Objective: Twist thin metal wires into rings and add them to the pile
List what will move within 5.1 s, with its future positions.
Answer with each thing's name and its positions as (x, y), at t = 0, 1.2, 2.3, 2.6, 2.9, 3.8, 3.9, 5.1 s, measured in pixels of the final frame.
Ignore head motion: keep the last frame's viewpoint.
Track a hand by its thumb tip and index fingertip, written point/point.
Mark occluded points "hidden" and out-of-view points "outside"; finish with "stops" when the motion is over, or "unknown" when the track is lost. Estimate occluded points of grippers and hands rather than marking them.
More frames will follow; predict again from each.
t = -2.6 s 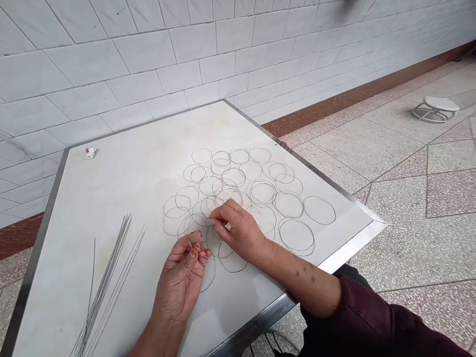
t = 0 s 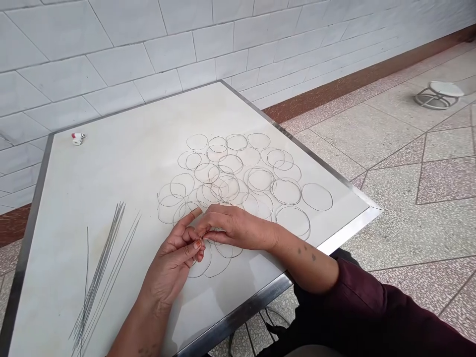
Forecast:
thin metal wire ring: (207, 234) (208, 234) (210, 233) (210, 234) (208, 228) (199, 219) (195, 220) (186, 218)
left hand: (202, 239)/(198, 211) (201, 242)/(198, 213) (201, 240)/(197, 212) (203, 240)/(204, 217) (199, 236)/(194, 210) (187, 229)/(176, 207) (180, 227)/(166, 206) (175, 227)/(163, 213)
right hand: (202, 240)/(199, 240) (205, 231)/(201, 240) (204, 235)/(198, 234) (207, 236)/(203, 243) (207, 236)/(200, 233) (213, 205)/(208, 208) (211, 214)/(209, 215) (200, 228)/(204, 227)

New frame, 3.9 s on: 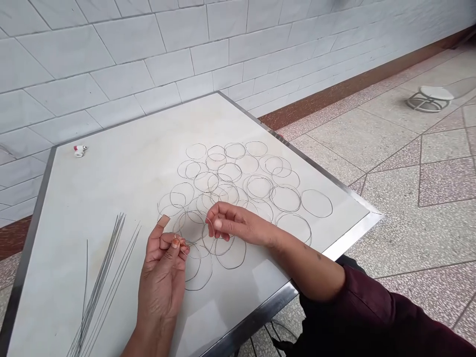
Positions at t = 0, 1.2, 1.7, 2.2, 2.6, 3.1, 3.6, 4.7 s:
thin metal wire ring: (196, 231) (187, 229) stops
left hand: (180, 238)/(167, 217) (176, 238)/(164, 224) (172, 238)/(158, 224) (172, 238)/(158, 224) (172, 237)/(160, 223) (171, 238)/(158, 224) (172, 237)/(157, 223) (177, 237)/(169, 224)
right hand: (212, 224)/(209, 225) (200, 239)/(204, 238) (204, 242)/(200, 242) (203, 242)/(202, 246) (204, 241)/(203, 245) (201, 245)/(198, 243) (202, 244)/(201, 246) (204, 244)/(198, 251)

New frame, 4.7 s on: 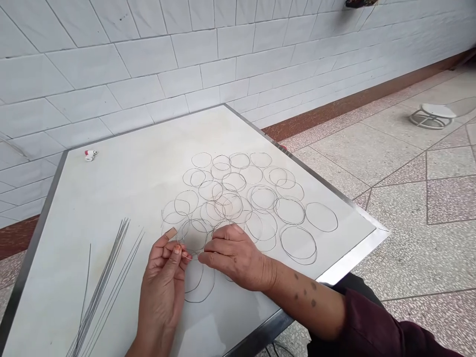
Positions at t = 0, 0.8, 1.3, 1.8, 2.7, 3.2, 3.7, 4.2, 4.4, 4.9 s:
thin metal wire ring: (193, 237) (193, 244) (211, 250) (215, 255) (218, 257) (218, 255) stops
left hand: (182, 245)/(174, 231) (186, 246)/(179, 234) (199, 254)/(194, 236) (201, 250)/(199, 239) (209, 259)/(210, 242) stops
right hand: (209, 254)/(202, 260) (203, 280)/(201, 265) (212, 241)/(207, 234) (215, 246)/(205, 244) (213, 259)/(209, 260) (213, 263)/(210, 264) (212, 262)/(211, 263) (214, 262)/(211, 264) (213, 263)/(212, 264) (215, 259)/(213, 267)

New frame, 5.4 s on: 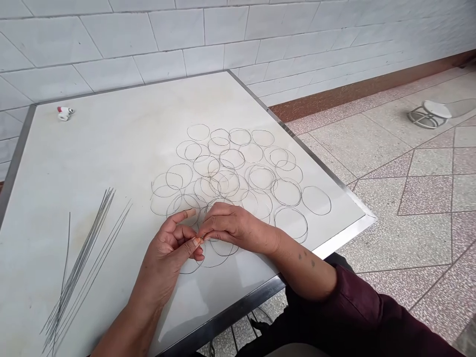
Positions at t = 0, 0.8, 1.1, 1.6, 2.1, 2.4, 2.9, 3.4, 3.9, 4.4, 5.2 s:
thin metal wire ring: (207, 228) (206, 226) (206, 224) (206, 226) (206, 227) (203, 224) (198, 226) (203, 223) (202, 224) (202, 223) (199, 221)
left hand: (203, 234)/(195, 213) (199, 233)/(194, 213) (198, 232)/(195, 212) (201, 233)/(193, 211) (202, 233)/(193, 212) (200, 230)/(192, 211) (196, 228)/(190, 210) (198, 228)/(193, 210) (196, 228)/(193, 211) (196, 227)/(191, 209) (191, 224)/(186, 207)
right hand: (205, 239)/(199, 239) (203, 239)/(200, 239) (203, 234)/(203, 235) (204, 233)/(205, 235) (206, 234)/(201, 235) (204, 233)/(206, 238) (200, 233)/(189, 236) (202, 227)/(200, 232) (205, 228)/(200, 231) (207, 224)/(198, 228) (207, 222)/(202, 225)

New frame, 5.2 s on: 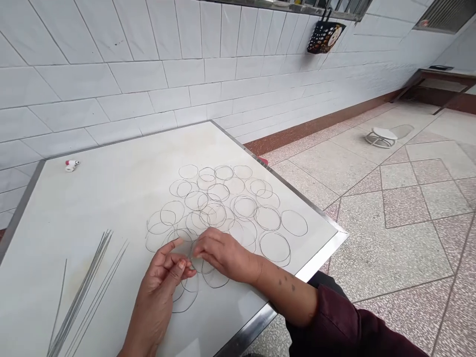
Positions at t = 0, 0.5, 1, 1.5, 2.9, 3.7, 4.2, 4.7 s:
thin metal wire ring: (192, 254) (195, 255) (201, 253) (196, 276) (203, 271) stops
left hand: (184, 257)/(180, 242) (184, 257)/(179, 237) (184, 258)/(179, 235) (185, 257)/(186, 244) (196, 276)/(196, 244) (200, 277)/(203, 250) (201, 280)/(201, 245) (204, 281)/(206, 252)
right hand: (198, 254)/(194, 258) (207, 240)/(204, 241) (210, 234)/(206, 234) (200, 254)/(200, 251) (201, 270)/(195, 274) (203, 272)/(200, 278) (202, 272)/(199, 275) (204, 275)/(196, 286)

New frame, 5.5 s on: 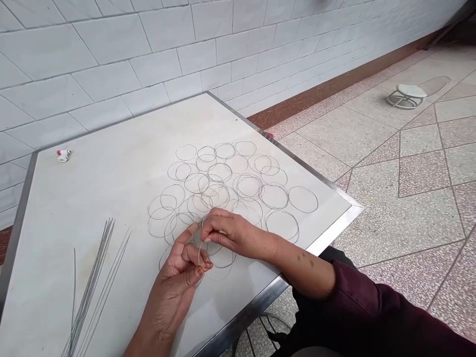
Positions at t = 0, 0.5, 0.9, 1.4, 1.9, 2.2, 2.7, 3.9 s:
thin metal wire ring: (207, 246) (194, 238) (195, 238) (195, 239) (196, 239) (196, 238) (193, 238) (188, 237)
left hand: (204, 263)/(196, 226) (183, 251)/(166, 222) (183, 251)/(167, 223) (183, 252)/(167, 226) (185, 253)/(171, 226) (186, 253)/(172, 227) (184, 252)/(173, 226) (183, 242)/(172, 224)
right hand: (205, 240)/(204, 244) (206, 237)/(200, 231) (197, 282)/(191, 261) (196, 275)/(192, 259) (196, 273)/(191, 263) (197, 271)/(192, 262) (197, 264)/(196, 258) (206, 231)/(204, 227)

